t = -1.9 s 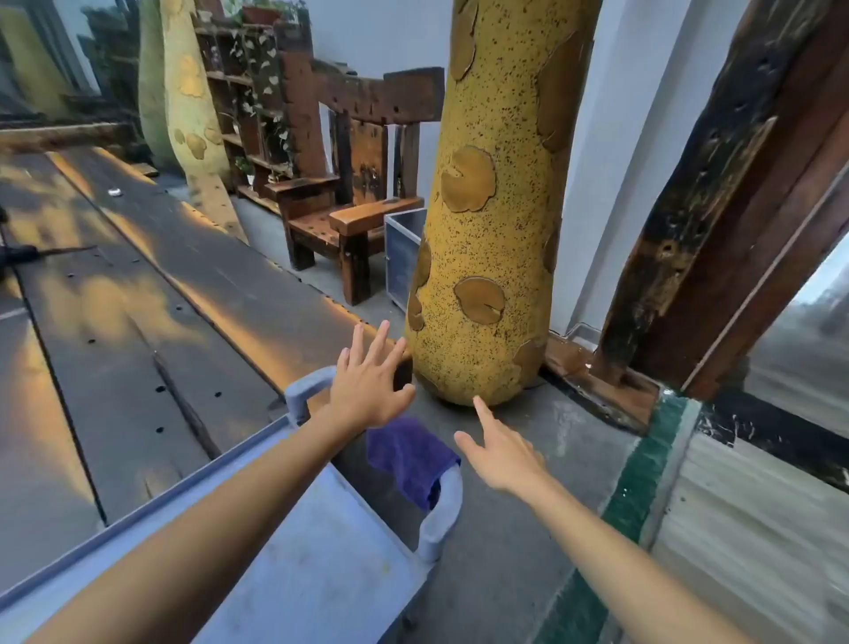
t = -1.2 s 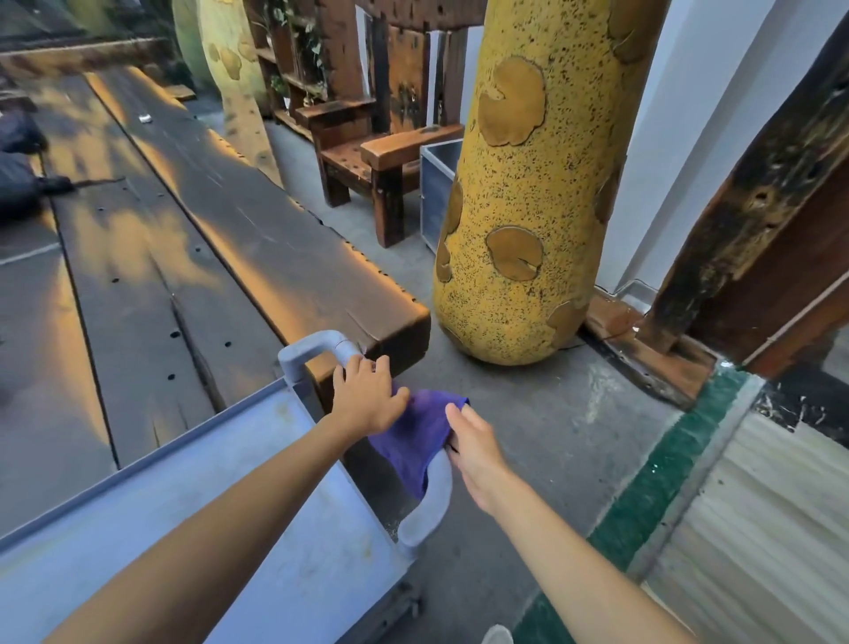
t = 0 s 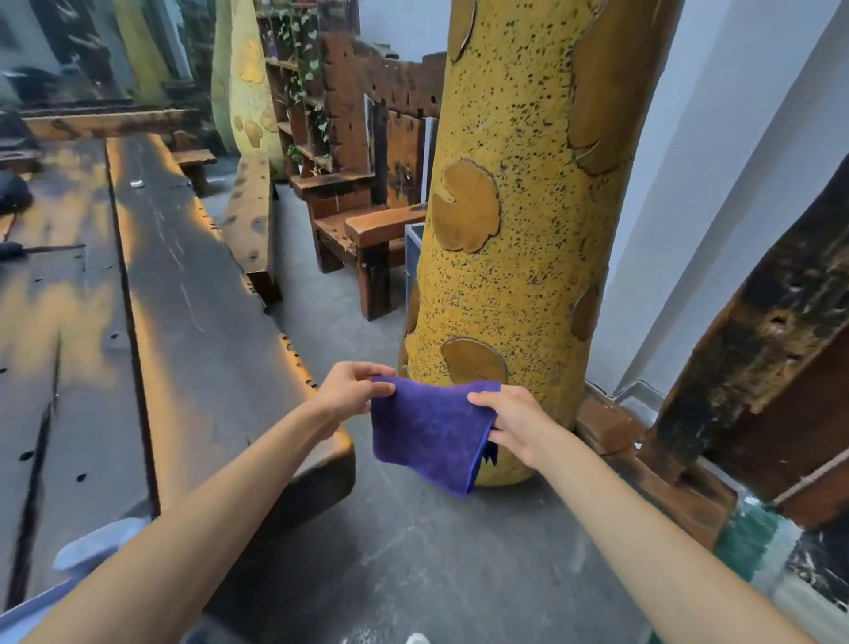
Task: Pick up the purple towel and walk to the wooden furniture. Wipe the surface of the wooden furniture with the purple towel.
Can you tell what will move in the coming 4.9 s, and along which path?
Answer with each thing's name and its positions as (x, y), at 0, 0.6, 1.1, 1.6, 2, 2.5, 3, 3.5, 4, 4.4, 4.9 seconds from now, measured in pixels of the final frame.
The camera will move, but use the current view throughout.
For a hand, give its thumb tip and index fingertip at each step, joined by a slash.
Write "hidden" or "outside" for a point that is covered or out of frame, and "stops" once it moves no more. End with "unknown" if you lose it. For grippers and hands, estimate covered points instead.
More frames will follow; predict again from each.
purple towel: (432, 430) (386, 314) (348, 265) (338, 245) (327, 221) (314, 191) (312, 168) (308, 147) (310, 102) (327, 67) (337, 25)
left hand: (391, 386)/(396, 375) (363, 289)/(359, 284) (336, 247)/(337, 239) (321, 232)/(330, 222) (309, 217)/(311, 211) (295, 188)/(296, 185) (295, 166)/(298, 168) (294, 145)/(297, 145) (305, 103)/(308, 101) (330, 69)/(332, 69) (342, 21)/(343, 20)
right hand: (469, 401)/(466, 397) (417, 294)/(412, 281) (378, 261)/(377, 258) (363, 244)/(361, 240) (350, 219)/(345, 215) (331, 188)/(335, 185) (324, 169)/(325, 164) (325, 147)/(322, 145) (329, 100)/(325, 97) (348, 68)/(343, 61) (355, 22)/(357, 16)

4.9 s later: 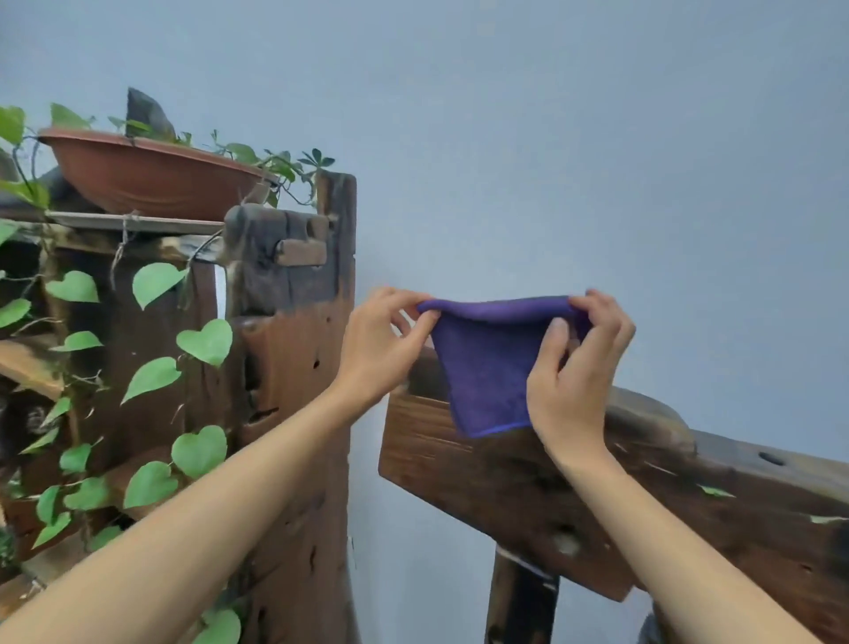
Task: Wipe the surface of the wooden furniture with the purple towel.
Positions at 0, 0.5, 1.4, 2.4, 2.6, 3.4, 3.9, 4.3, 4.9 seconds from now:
purple towel: (495, 359) (442, 346) (511, 516) (410, 362) (478, 430) (489, 384) (436, 364) (636, 422) (590, 453)
left hand: (434, 312)/(438, 307) (375, 321)/(392, 343) (404, 362)/(436, 382) (406, 359)/(437, 358) (407, 369)/(431, 389) (413, 371)/(431, 392) (413, 373)/(428, 390) (411, 370)/(428, 389) (406, 371)/(421, 389)
right hand: (558, 328)/(572, 301) (408, 312)/(418, 320) (483, 565)/(460, 509) (390, 385)/(388, 362) (478, 449)/(462, 421) (475, 398)/(477, 368) (436, 369)/(446, 339) (652, 418)/(662, 412) (580, 470)/(575, 429)

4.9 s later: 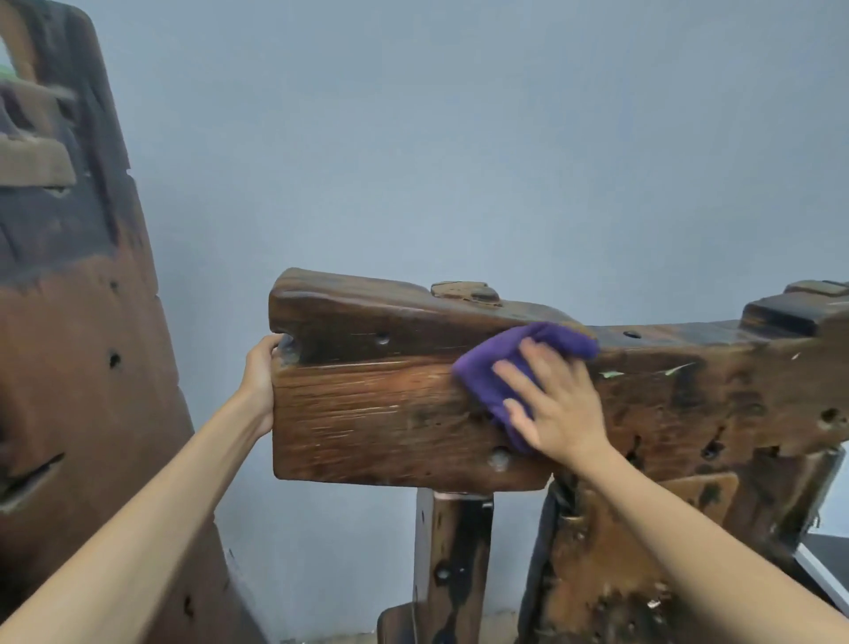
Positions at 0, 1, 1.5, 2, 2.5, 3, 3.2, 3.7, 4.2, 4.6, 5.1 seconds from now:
purple towel: (521, 372) (493, 339) (508, 417) (490, 340) (563, 360) (588, 330) (561, 333) (572, 351) (531, 402) (575, 450) (594, 574)
left hand: (282, 332)/(309, 351) (287, 332)/(321, 353) (301, 232)/(317, 246) (430, 284)/(421, 295) (440, 283)/(426, 293) (436, 281)/(421, 294) (438, 279)/(424, 293) (442, 280)/(423, 292) (442, 281)/(423, 292) (466, 302)/(467, 312) (567, 561)/(589, 582)
right hand: (512, 391)/(503, 352) (455, 339)/(463, 319) (479, 444)/(460, 404) (420, 343)/(444, 297) (514, 390)/(500, 344) (562, 295)/(551, 317) (511, 339)/(518, 300) (524, 379)/(521, 327) (480, 443)/(479, 389) (560, 467)/(530, 440) (660, 517)/(596, 505)

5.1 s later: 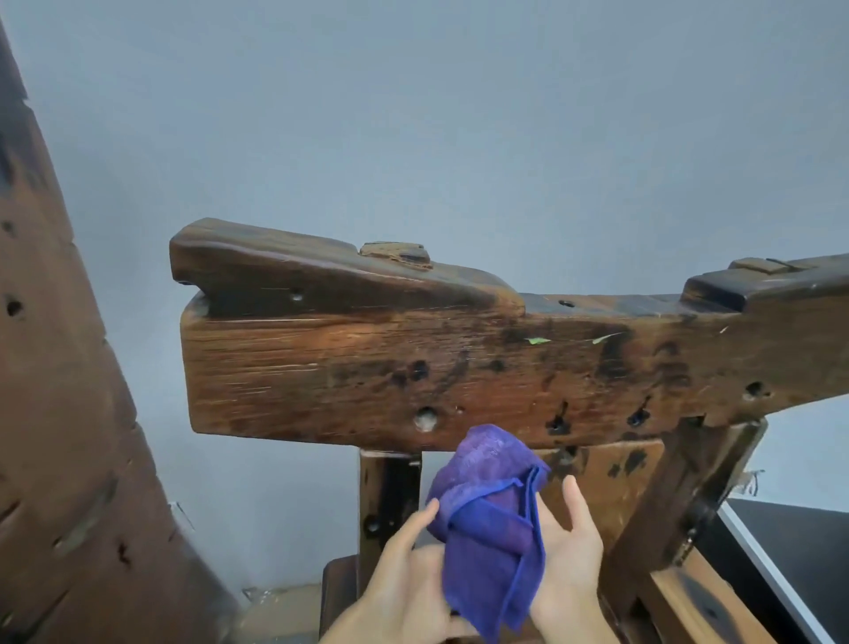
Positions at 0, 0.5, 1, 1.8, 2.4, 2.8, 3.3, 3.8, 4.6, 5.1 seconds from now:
purple towel: (490, 524) (458, 510) (466, 482) (451, 317) (449, 348) (412, 320) (441, 337) (522, 338) (668, 367) (583, 335)
left hand: (460, 512)/(485, 532) (444, 481)/(445, 463) (407, 468)/(416, 464) (375, 238)/(391, 246) (311, 233)/(270, 239) (303, 234)/(271, 233) (309, 233)/(274, 235) (474, 264)/(443, 267) (499, 275)/(441, 277) (517, 305)/(504, 299)
right hand: (557, 473)/(505, 463) (486, 469)/(457, 477) (532, 467)/(520, 469) (425, 302)/(436, 264) (427, 331)/(438, 295) (396, 287)/(412, 250) (421, 317)/(426, 274) (494, 348)/(472, 318) (707, 424)/(701, 409) (614, 339)/(571, 341)

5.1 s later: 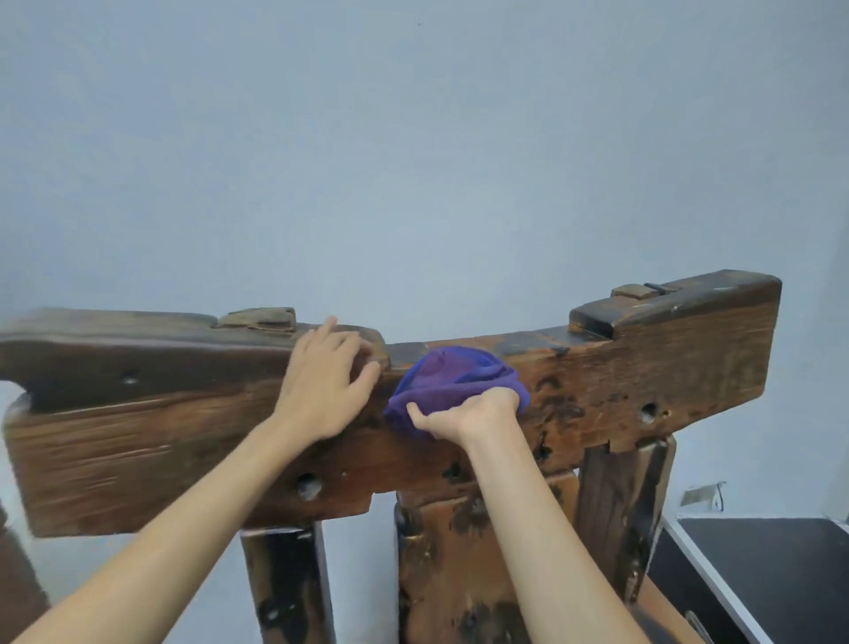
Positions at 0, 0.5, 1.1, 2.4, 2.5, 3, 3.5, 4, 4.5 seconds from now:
purple towel: (455, 382) (457, 431) (429, 511) (499, 382) (482, 394) (438, 416) (454, 462) (428, 341) (463, 406)
left hand: (372, 363)/(367, 356) (403, 418)/(399, 399) (360, 514)/(387, 504) (466, 378)/(468, 374) (442, 393)/(436, 385) (355, 320)/(337, 327) stops
right hand: (479, 384)/(448, 389) (500, 410)/(443, 403) (472, 486)/(434, 481) (510, 389)/(502, 339) (482, 395)/(475, 351) (405, 398)/(446, 367) (430, 443)/(461, 416) (385, 323)/(402, 340) (426, 437)/(428, 397)

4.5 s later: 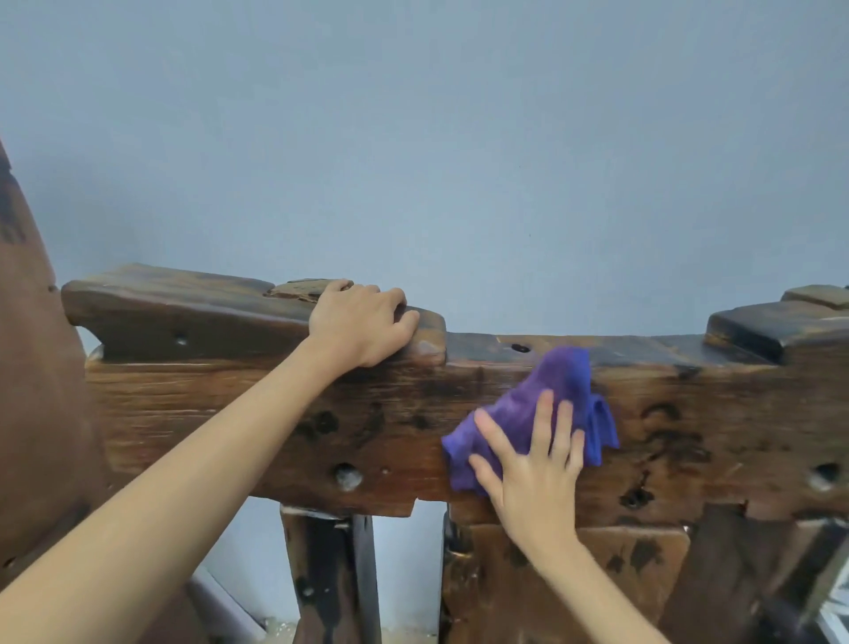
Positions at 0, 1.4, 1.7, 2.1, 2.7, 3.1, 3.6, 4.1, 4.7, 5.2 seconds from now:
purple towel: (533, 421) (691, 439) (431, 422) (773, 410) (593, 423) (730, 467) outside outside (847, 319) outside
left hand: (410, 307)/(397, 308) (416, 306)/(401, 303) (409, 312)/(400, 307) (413, 308)/(398, 304) (402, 306)/(398, 311) (593, 358)/(567, 351) (811, 319)/(721, 367) (750, 319)/(742, 303) (706, 257)/(697, 305) (797, 278)/(719, 307)
right hand: (482, 450)/(491, 403) (650, 482)/(628, 430) (417, 467)/(385, 426) (713, 434)/(726, 378) (563, 466)/(549, 414) (672, 454)/(718, 413) outside outside (742, 309)/(713, 312) outside

